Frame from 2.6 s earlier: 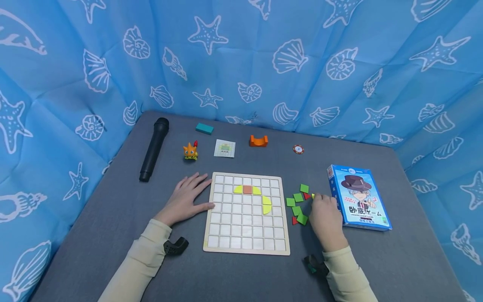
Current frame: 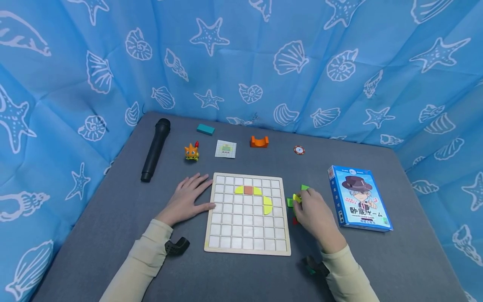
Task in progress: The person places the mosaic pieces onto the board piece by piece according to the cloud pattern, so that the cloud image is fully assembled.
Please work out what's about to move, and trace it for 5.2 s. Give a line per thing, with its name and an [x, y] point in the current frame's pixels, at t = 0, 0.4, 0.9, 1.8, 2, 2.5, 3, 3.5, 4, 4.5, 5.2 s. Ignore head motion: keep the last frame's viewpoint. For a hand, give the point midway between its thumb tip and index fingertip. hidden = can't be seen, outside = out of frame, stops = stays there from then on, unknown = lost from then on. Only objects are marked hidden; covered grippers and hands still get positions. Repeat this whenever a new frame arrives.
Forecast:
yellow curved mosaic piece: [297, 198] [274, 191] [247, 197] [231, 200] stops
right hand: [300, 200] [278, 194] [251, 200] [233, 203] [233, 203] [232, 201] [235, 193] [236, 197] [237, 200] [259, 193] [321, 202]

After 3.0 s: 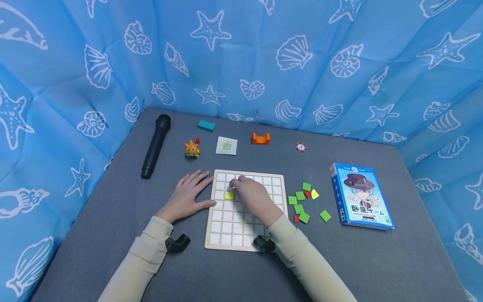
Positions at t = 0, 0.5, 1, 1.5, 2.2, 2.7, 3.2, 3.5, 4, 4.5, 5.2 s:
yellow curved mosaic piece: [315, 194] [315, 194] [315, 194] [315, 194] [313, 194] [313, 192] [312, 196] [312, 197] [311, 198] [303, 197] [263, 199]
right hand: [236, 191] [236, 195] [238, 198] [261, 191] [323, 200] [319, 200] [319, 201] [320, 202] [319, 203] [309, 201] [268, 202]

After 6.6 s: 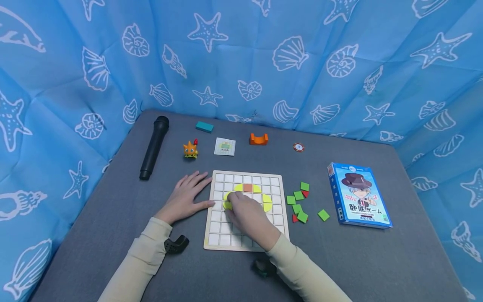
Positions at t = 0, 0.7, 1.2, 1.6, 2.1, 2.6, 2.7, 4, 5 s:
green square mosaic piece: [305, 186] [305, 186] [305, 186] [305, 186] [305, 186] [305, 186] [305, 186] [305, 183] [277, 180]
right hand: [231, 207] [231, 206] [232, 208] [232, 208] [240, 209] [286, 196] [294, 197] [309, 182] [282, 182]

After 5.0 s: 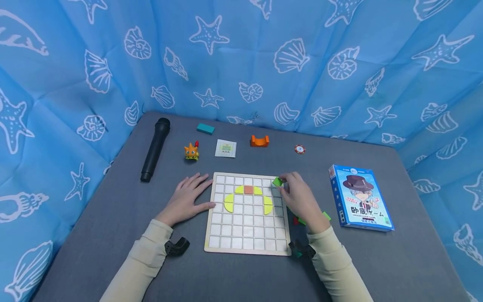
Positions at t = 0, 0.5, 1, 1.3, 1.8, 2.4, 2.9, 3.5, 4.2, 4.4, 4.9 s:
green square mosaic piece: [278, 182] [247, 198] [240, 198] stops
right hand: [283, 184] [253, 199] [245, 202] [244, 202] [244, 201] [247, 201] [286, 193] [298, 203] [295, 201] stops

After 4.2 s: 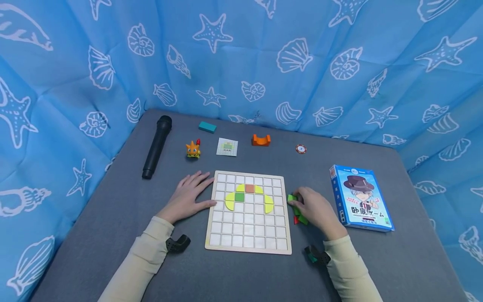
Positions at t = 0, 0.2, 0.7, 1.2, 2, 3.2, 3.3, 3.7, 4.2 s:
green square mosaic piece: [291, 199] [292, 198] [292, 201] [292, 198] [264, 198] [248, 197] stops
right hand: [296, 200] [295, 200] [295, 203] [297, 201] [267, 201] [255, 201] [255, 201] [256, 202] [290, 201]

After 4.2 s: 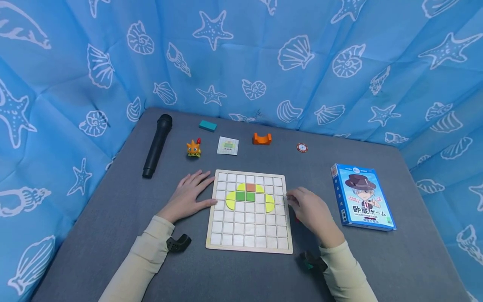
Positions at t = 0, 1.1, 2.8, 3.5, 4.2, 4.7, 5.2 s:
green square mosaic piece: hidden [307, 210] [263, 195] stops
right hand: [291, 200] [309, 212] [268, 198] [266, 199] [265, 200] [285, 189] [305, 192]

